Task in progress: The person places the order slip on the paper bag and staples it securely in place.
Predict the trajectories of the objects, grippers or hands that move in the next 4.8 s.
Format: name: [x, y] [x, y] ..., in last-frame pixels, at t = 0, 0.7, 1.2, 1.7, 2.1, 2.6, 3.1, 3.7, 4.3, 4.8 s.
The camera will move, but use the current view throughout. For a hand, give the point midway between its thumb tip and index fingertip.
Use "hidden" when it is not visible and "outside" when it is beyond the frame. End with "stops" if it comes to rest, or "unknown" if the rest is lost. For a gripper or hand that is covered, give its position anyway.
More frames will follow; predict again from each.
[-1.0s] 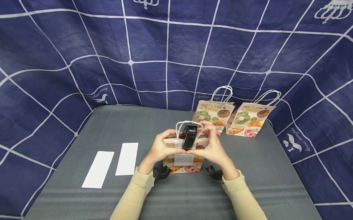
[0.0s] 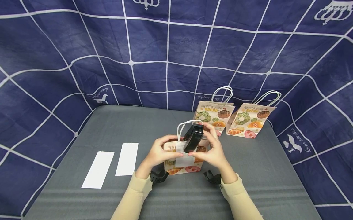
black stapler: [194, 137] [207, 135] [221, 137] [227, 138] [225, 139] [223, 140] [220, 141] [221, 145] [220, 152] [219, 156]
pastry-print paper bag with stapled slip: [184, 157] [183, 155] [183, 155] [183, 150] [174, 140] [166, 129] [163, 123] [161, 120] [160, 117] [159, 116]
left hand: [179, 149] [169, 148] [168, 146] [165, 143] [157, 134] [149, 123] [146, 116] [145, 112] [144, 109] [143, 108]
right hand: [191, 144] [202, 141] [214, 146] [221, 146] [226, 146] [230, 145] [227, 147] [227, 150] [225, 155] [223, 159]

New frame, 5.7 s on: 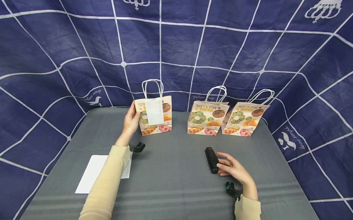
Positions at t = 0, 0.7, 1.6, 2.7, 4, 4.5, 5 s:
left hand: [133, 106] [130, 114] [120, 134] [117, 146] [116, 150] stops
right hand: [217, 161] [217, 162] [219, 153] [225, 125] [225, 114] stops

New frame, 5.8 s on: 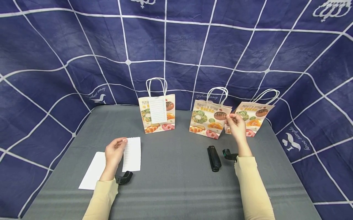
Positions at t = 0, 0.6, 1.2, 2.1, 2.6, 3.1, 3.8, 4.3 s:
pastry-print paper bag: [210, 119] [206, 123] [201, 127] [191, 136] [186, 141] [181, 146] [179, 150] [179, 151]
white order slip: [132, 154] [140, 151] [146, 143] [164, 146] [169, 147] [172, 146] [176, 148] [179, 149]
left hand: [121, 140] [129, 138] [137, 136] [153, 138] [160, 139] [161, 139] [167, 142] [169, 143]
right hand: [228, 117] [225, 119] [220, 122] [210, 132] [205, 136] [201, 140] [198, 145] [198, 147]

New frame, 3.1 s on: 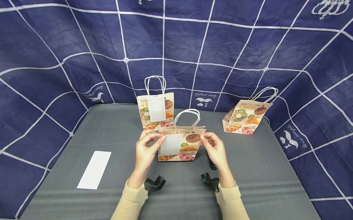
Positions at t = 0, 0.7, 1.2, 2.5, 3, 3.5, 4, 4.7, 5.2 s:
pastry-print paper bag: [180, 144] [178, 149] [178, 150] [181, 153] stops
white order slip: [171, 145] [176, 147] [178, 148] [179, 151] stops
left hand: [160, 138] [166, 140] [168, 142] [171, 144] [167, 145] [169, 142] stops
right hand: [200, 139] [197, 143] [197, 146] [191, 144] [190, 146] [190, 146] [190, 146] [204, 144] [216, 142]

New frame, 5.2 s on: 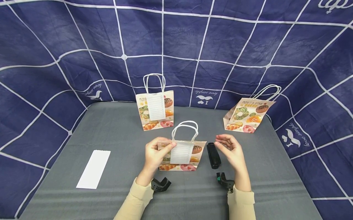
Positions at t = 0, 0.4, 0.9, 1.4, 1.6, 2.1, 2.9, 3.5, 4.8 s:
black stapler: [213, 155] [213, 155] [213, 155] [213, 155] [214, 154] [214, 152] [219, 149] [204, 149] [184, 139]
right hand: [217, 141] [215, 142] [210, 145] [209, 147] [210, 147] [212, 143] [215, 137] [204, 132] [182, 127]

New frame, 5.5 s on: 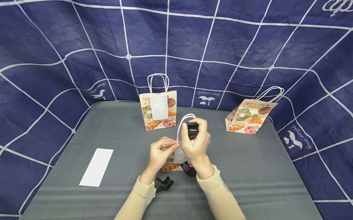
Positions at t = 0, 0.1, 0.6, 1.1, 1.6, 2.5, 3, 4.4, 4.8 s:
left hand: [176, 145] [176, 145] [179, 147] [181, 148] [180, 150] stops
right hand: [186, 123] [186, 123] [185, 124] [183, 126] [203, 135] [188, 152] stops

